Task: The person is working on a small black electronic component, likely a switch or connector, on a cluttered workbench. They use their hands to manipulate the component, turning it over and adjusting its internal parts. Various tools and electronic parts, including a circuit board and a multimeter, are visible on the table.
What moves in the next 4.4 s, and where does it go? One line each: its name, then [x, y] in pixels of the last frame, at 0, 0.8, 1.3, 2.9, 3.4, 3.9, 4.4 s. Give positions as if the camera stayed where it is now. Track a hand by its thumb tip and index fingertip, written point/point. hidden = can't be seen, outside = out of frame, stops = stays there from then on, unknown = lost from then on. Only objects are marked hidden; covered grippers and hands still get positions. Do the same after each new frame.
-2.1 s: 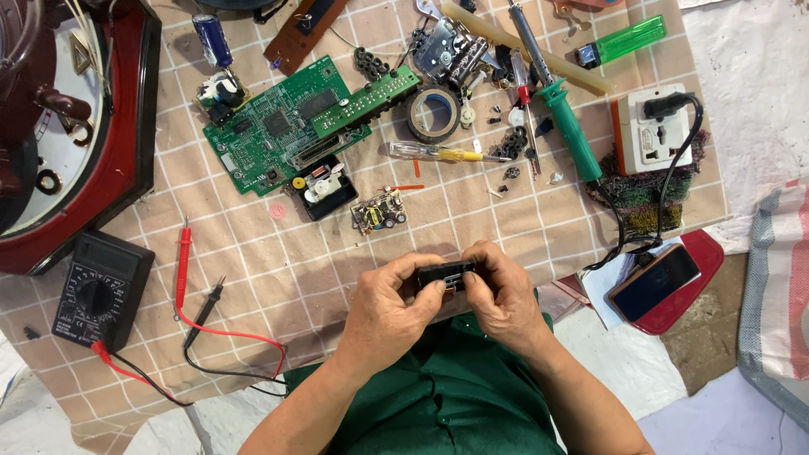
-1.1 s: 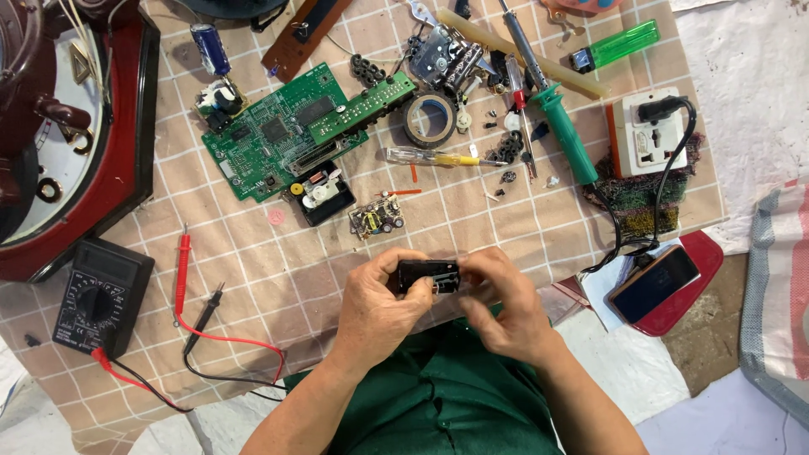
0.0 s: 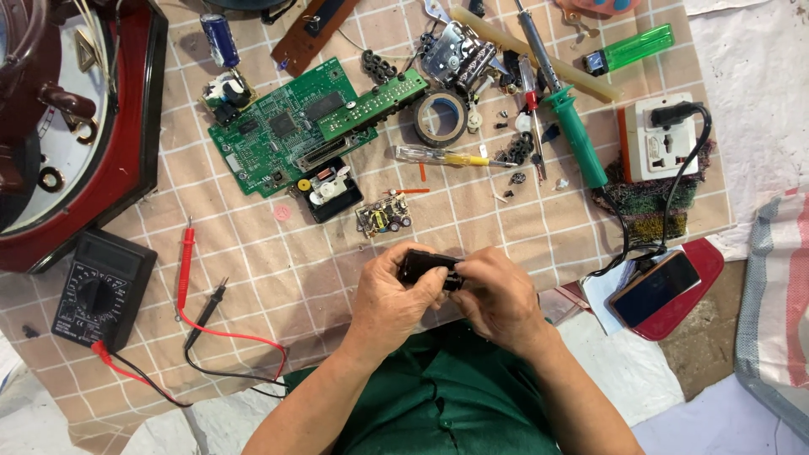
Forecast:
small black plastic component with copper coil: [431, 269] [440, 267] [441, 266] [422, 292] [423, 250] [421, 231] [417, 254]
left hand: [446, 271]/[442, 262] [437, 270]/[450, 261] [442, 265]/[443, 256] [447, 294]/[433, 268] [427, 245]/[433, 242] [415, 238]/[424, 218] [418, 253]/[430, 225]
right hand: [451, 290]/[452, 264] [461, 286]/[462, 264] [459, 285]/[457, 267] [451, 312]/[443, 292] [501, 279]/[490, 273] outside [435, 277]/[430, 228]

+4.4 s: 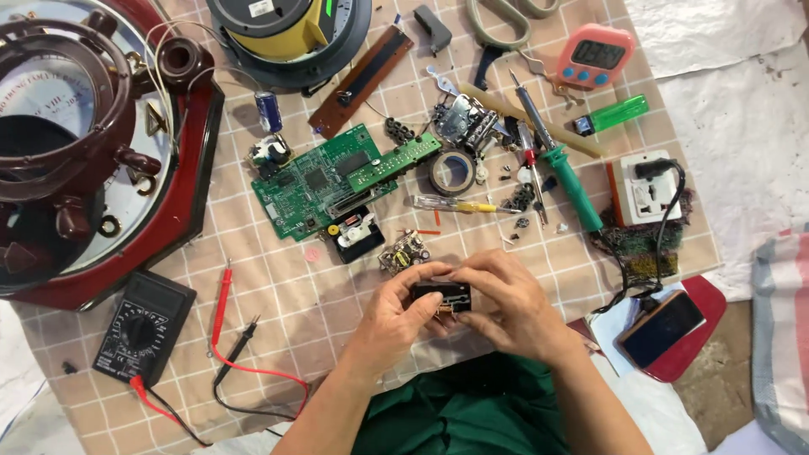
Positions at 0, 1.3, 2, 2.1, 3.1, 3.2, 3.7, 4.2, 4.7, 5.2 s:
small black plastic component with copper coil: [441, 296] [456, 274] [458, 274] [458, 275] [451, 288] [450, 288] [439, 296] [438, 294] [437, 292] [431, 293]
left hand: [442, 295]/[451, 270] [452, 280]/[449, 279] [453, 278]/[452, 276] [451, 279]/[453, 277] [444, 287]/[459, 255] [444, 291]/[459, 258] [432, 287]/[449, 258] [422, 282]/[442, 256] [428, 282]/[448, 260] [438, 285]/[445, 265]
right hand: [459, 317]/[452, 273] [467, 307]/[469, 261] [469, 305]/[469, 259] [468, 305]/[469, 258] [479, 298]/[466, 291] [467, 296]/[458, 291] [458, 286]/[454, 289] [462, 283]/[450, 279] [459, 297]/[451, 288] [475, 300]/[471, 281]

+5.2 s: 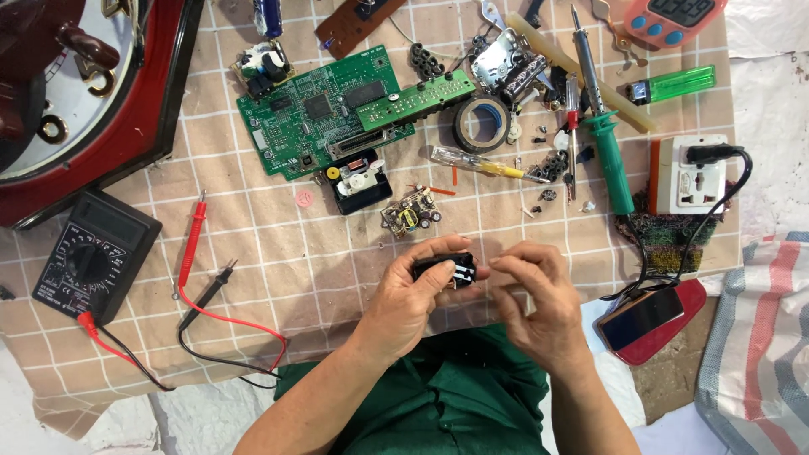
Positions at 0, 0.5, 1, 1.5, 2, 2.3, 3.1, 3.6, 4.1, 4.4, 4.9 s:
small black plastic component with copper coil: [446, 269] [448, 270] [450, 268] [451, 270] [457, 284] [464, 280] [474, 275] [472, 277] [477, 277] [476, 278] [491, 285]
left hand: [457, 262]/[467, 240] [466, 267]/[470, 239] [464, 267]/[467, 237] [464, 268]/[462, 236] [462, 271]/[468, 230] [456, 262]/[466, 247] [473, 267]/[478, 270] [482, 270]/[481, 273] [486, 275]/[487, 274] [484, 275]/[475, 282] [489, 259]/[486, 261]
right hand: [494, 283]/[494, 261] [478, 278]/[480, 258] [483, 271]/[483, 259] [475, 279]/[484, 243] [465, 307]/[465, 254] [468, 297]/[472, 251] [479, 301]/[476, 255] [477, 304]/[473, 256] [478, 303]/[475, 256] [482, 307]/[476, 255] [513, 309]/[496, 258]

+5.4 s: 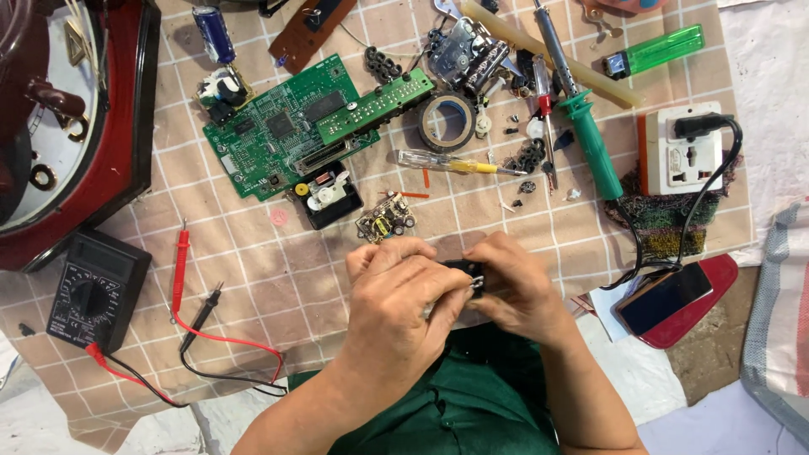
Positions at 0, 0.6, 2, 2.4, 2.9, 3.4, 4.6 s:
small black plastic component with copper coil: [460, 278] [455, 270] [457, 274] [454, 279] [457, 281] [455, 282] [442, 283]
left hand: [467, 279]/[467, 290] [463, 280]/[465, 268] [472, 296]/[474, 293] [468, 298]/[465, 299] [461, 289]/[463, 291] [453, 292]/[457, 284] [414, 277]/[435, 245]

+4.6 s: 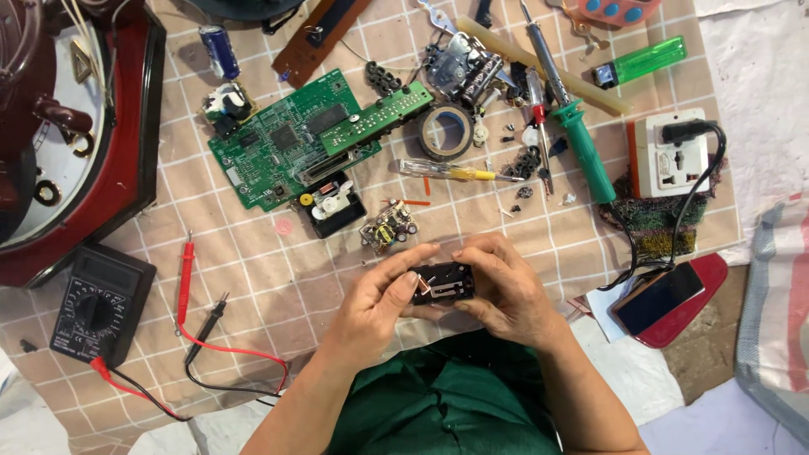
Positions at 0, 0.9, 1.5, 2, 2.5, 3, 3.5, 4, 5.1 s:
small black plastic component with copper coil: [442, 283] [407, 259] [417, 263] [420, 263] [417, 264] [406, 266] [409, 271] [438, 264] [440, 258]
left hand: [416, 277]/[435, 246] [390, 268]/[401, 234] [391, 266]/[405, 234] [391, 265]/[406, 234] [395, 270]/[404, 235] [396, 284]/[393, 232] [394, 282]/[395, 238] [411, 287]/[396, 255] [435, 269]/[433, 270]
right hand: [454, 304]/[454, 255] [406, 274]/[410, 265] [407, 284]/[411, 278] [412, 281]/[415, 271] [402, 279]/[405, 277] [419, 293]/[415, 235] [424, 296]/[423, 245] [445, 289]/[456, 242] [448, 276]/[447, 266]

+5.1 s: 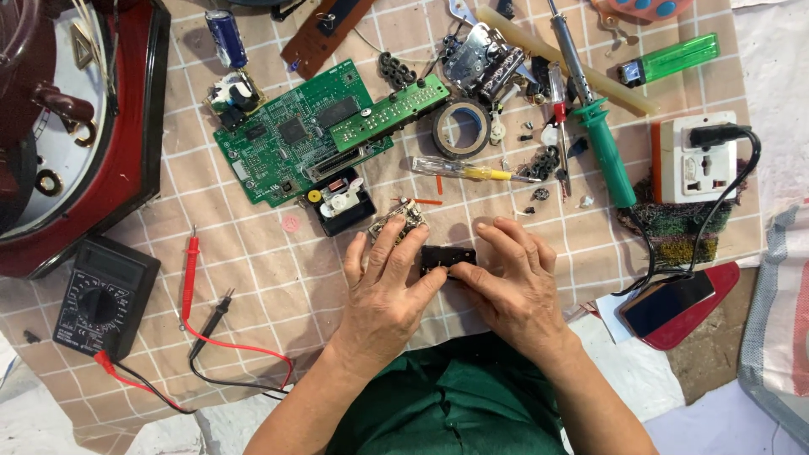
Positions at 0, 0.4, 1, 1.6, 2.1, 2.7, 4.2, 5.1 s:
small black plastic component with copper coil: [447, 260] [445, 263] [448, 262] [446, 266] [446, 266] [446, 266] [464, 266] [461, 267]
left hand: [443, 273]/[441, 274] [437, 269]/[438, 274] [438, 276]/[447, 276] [421, 295]/[432, 285] [400, 296]/[407, 292] [447, 326]/[446, 301] [477, 267]/[473, 267] [454, 275]/[455, 268]
right hand: [455, 279]/[454, 269] [460, 277]/[460, 265] [467, 274]/[456, 270] [569, 135]/[555, 121] [564, 151]/[562, 142] [453, 320]/[449, 305] [501, 273]/[495, 267] [505, 273]/[497, 264]

